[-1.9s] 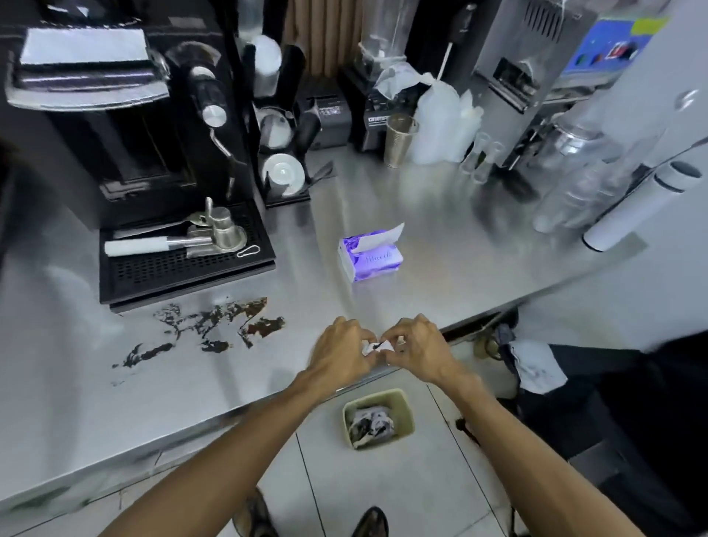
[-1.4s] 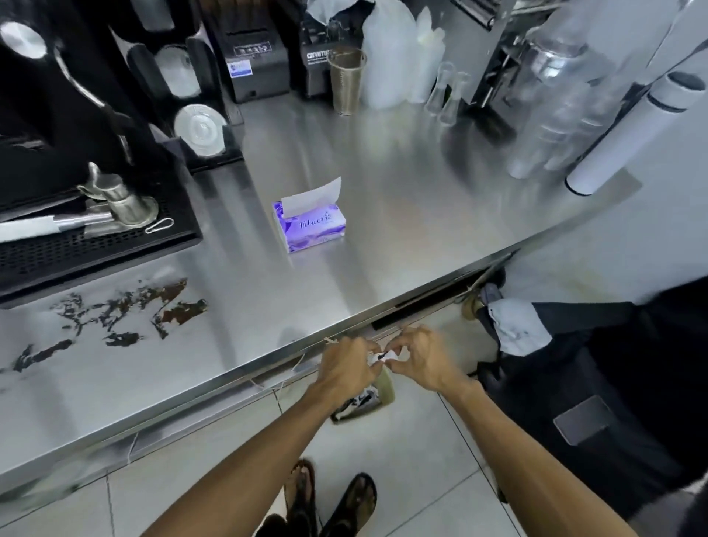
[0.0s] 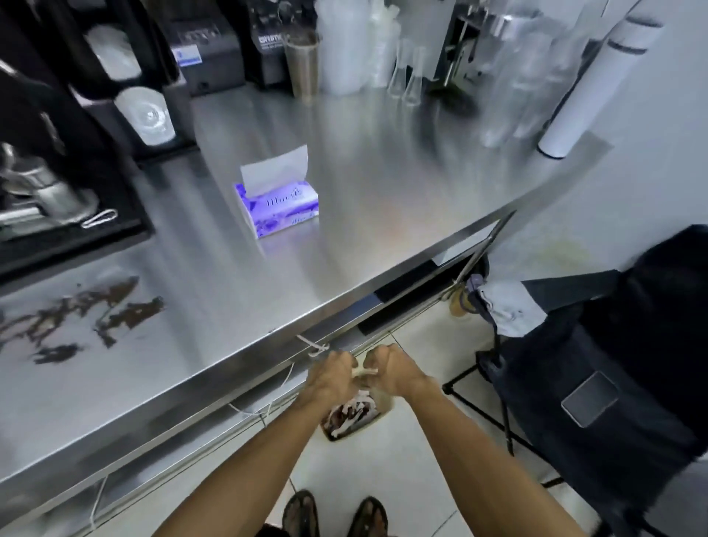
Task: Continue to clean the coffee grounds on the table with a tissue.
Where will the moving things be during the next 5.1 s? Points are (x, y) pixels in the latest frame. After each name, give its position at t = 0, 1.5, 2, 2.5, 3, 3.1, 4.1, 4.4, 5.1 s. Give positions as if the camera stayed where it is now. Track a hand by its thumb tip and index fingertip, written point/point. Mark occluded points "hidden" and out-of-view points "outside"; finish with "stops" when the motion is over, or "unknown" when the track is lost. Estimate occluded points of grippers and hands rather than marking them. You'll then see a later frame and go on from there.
white tissue: (275, 172) (244, 164) (160, 104) (156, 191) (86, 253) (62, 259) outside outside outside
left hand: (361, 378)/(353, 368) (245, 227)/(226, 181) (164, 118)/(155, 119) (60, 207)/(108, 201) (3, 291)/(12, 258) outside outside outside outside
right hand: (358, 381)/(367, 370) (230, 135)/(233, 140) (163, 29)/(161, 28) (220, 132)/(194, 152) (161, 218)/(138, 214) (109, 223)/(108, 223) outside outside outside

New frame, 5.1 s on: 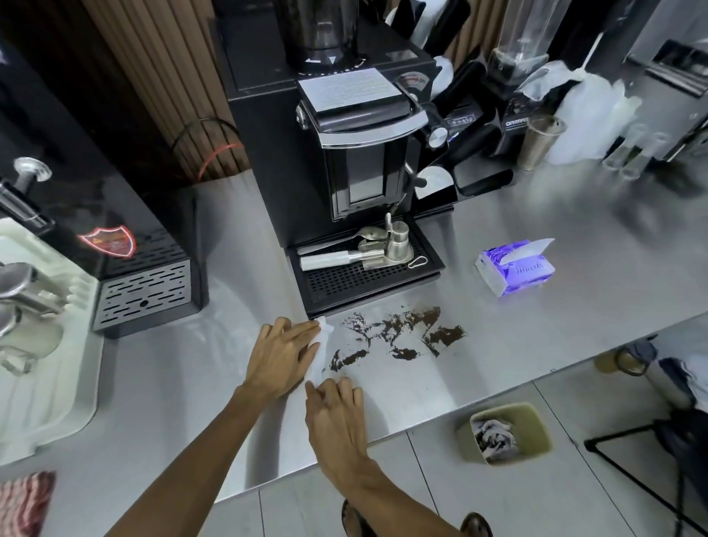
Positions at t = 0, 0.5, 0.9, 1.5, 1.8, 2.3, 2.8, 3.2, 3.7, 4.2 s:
white tissue: (317, 354) (326, 352) (350, 345) (391, 332) (401, 329) (419, 335) (419, 330) stops
left hand: (314, 343)/(315, 329) (320, 344)/(325, 327) (346, 337)/(349, 319) (382, 328)/(389, 310) (394, 322)/(399, 310) (408, 329)/(411, 320) (411, 330)/(415, 323) (414, 329)/(423, 319) (415, 329)/(420, 320) (419, 327)/(420, 325)
right hand: (317, 415)/(313, 393) (326, 408)/(321, 382) (352, 404)/(349, 373) (392, 390)/(388, 360) (416, 380)/(405, 358) (448, 364)/(439, 354) (436, 333)/(441, 342) (440, 331)/(429, 313) (415, 340)/(423, 310) (413, 337)/(423, 310)

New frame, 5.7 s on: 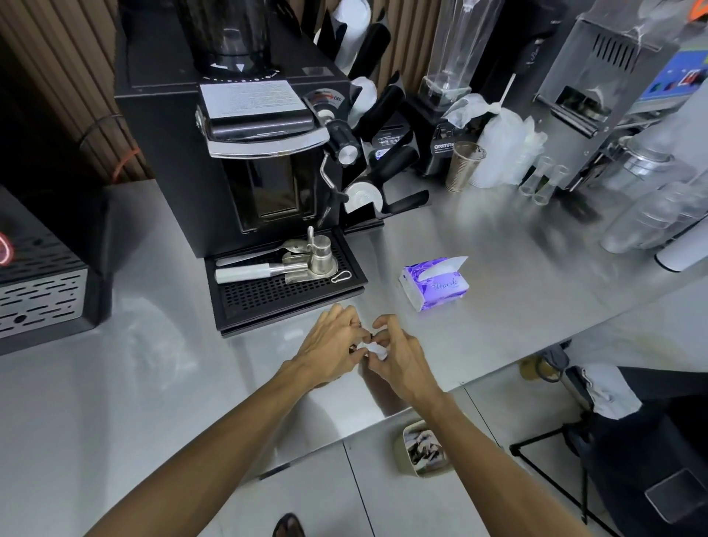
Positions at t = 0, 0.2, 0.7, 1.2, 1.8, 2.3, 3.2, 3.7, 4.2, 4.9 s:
white tissue: (374, 349) (422, 364) (539, 413) (472, 435) (444, 444) hidden hidden hidden hidden hidden
white tissue: (442, 267) (442, 267) (442, 267) (442, 267) (442, 267) (442, 267) (442, 267) (443, 254) (458, 233) (434, 317)
left hand: (369, 349)/(371, 339) (416, 362)/(417, 349) (526, 414)/(526, 398) (467, 433)/(465, 425) (437, 444)/(436, 443) (488, 427)/(483, 427) (460, 307)/(430, 281) (447, 296)/(412, 257) (455, 247)/(444, 231) (423, 321)/(425, 314)
right hand: (367, 354)/(375, 327) (415, 371)/(423, 344) (534, 420)/(542, 397) (470, 439)/(472, 421) (454, 450)/(451, 448) (507, 430)/(504, 429) (479, 284)/(474, 263) (454, 235)/(452, 236) (493, 197)/(492, 195) (467, 310)/(463, 298)

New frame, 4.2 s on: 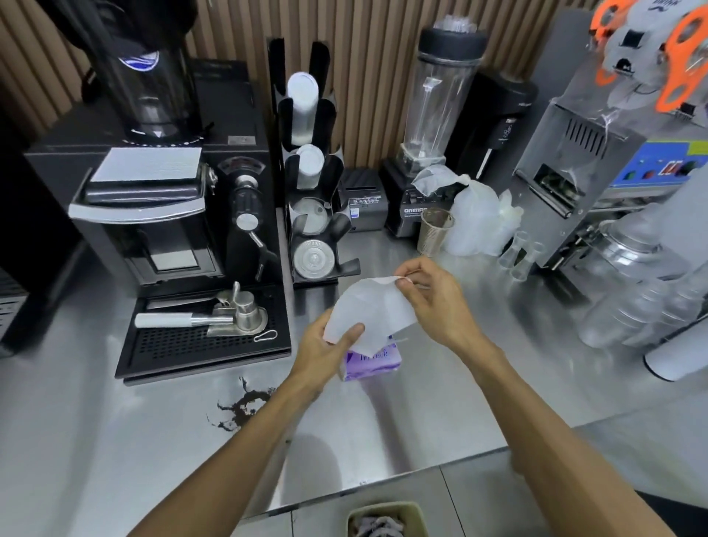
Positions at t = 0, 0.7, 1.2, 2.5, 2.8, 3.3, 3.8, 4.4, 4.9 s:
white tissue: (370, 311) (336, 399) (342, 439) (311, 473) (249, 492) (245, 456) (166, 448) (207, 406) (256, 404)
left hand: (363, 327)/(354, 306) (312, 406)/(316, 398) (320, 462)/(318, 445) (273, 520)/(291, 490) (207, 527)/(225, 506) (214, 468)/(220, 460) (141, 443)/(146, 435) (203, 399)/(206, 385) (252, 400)/(261, 382)
right hand: (399, 279)/(398, 277) (370, 398)/(370, 383) (366, 447)/(364, 435) (346, 466)/(329, 466) (290, 491)/(275, 490) (278, 470)/(263, 458) (172, 493)/(161, 476) (181, 458)/(188, 451) (222, 462)/(237, 433)

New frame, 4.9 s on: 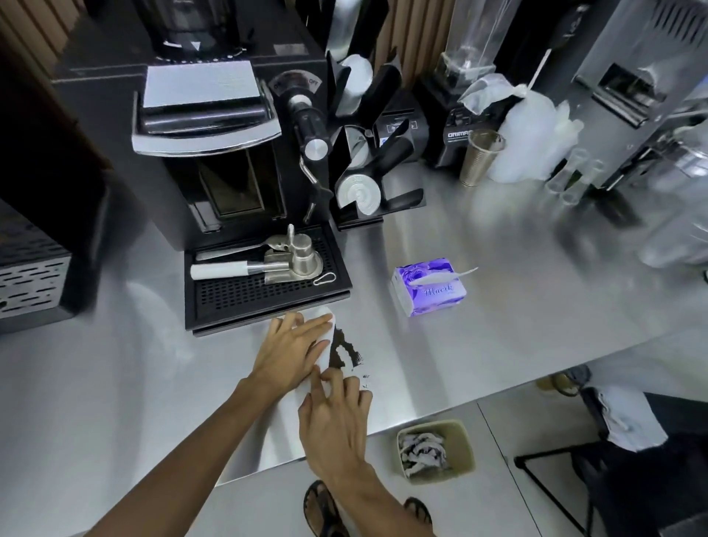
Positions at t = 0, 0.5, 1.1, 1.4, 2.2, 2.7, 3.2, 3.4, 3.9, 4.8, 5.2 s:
white tissue: (326, 345) (351, 359) (353, 345) (352, 343) (353, 345) (352, 348) (357, 352) (370, 358) (446, 399) (468, 458) (430, 454)
left hand: (325, 341)/(329, 324) (347, 353)/(351, 336) (351, 348)/(352, 327) (351, 348)/(352, 328) (344, 348)/(356, 336) (343, 353)/(348, 335) (354, 361)/(357, 346) (364, 368)/(368, 353) (443, 401)/(449, 386) (465, 456)/(465, 445) (424, 461)/(422, 448)
right hand: (311, 399)/(317, 372) (373, 401)/(363, 387) (366, 352)/(370, 351) (365, 345)/(369, 334) (346, 363)/(356, 331) (346, 366)/(354, 331) (358, 369)/(362, 337) (369, 375)/(375, 343) (450, 409)/(457, 375) (469, 468)/(471, 440) (434, 465)/(437, 448)

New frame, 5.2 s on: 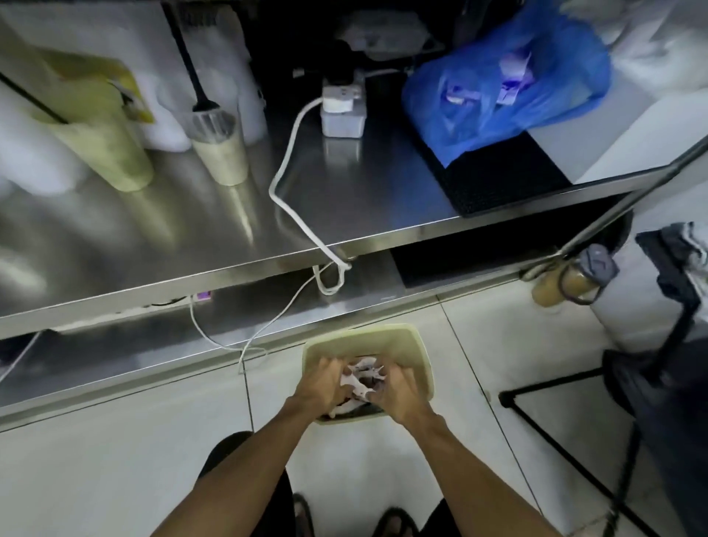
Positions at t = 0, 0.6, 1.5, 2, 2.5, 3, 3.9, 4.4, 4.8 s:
left hand: (351, 390)/(350, 370) (355, 343)/(354, 332) unknown
right hand: (363, 392)/(373, 367) (402, 352)/(403, 328) unknown

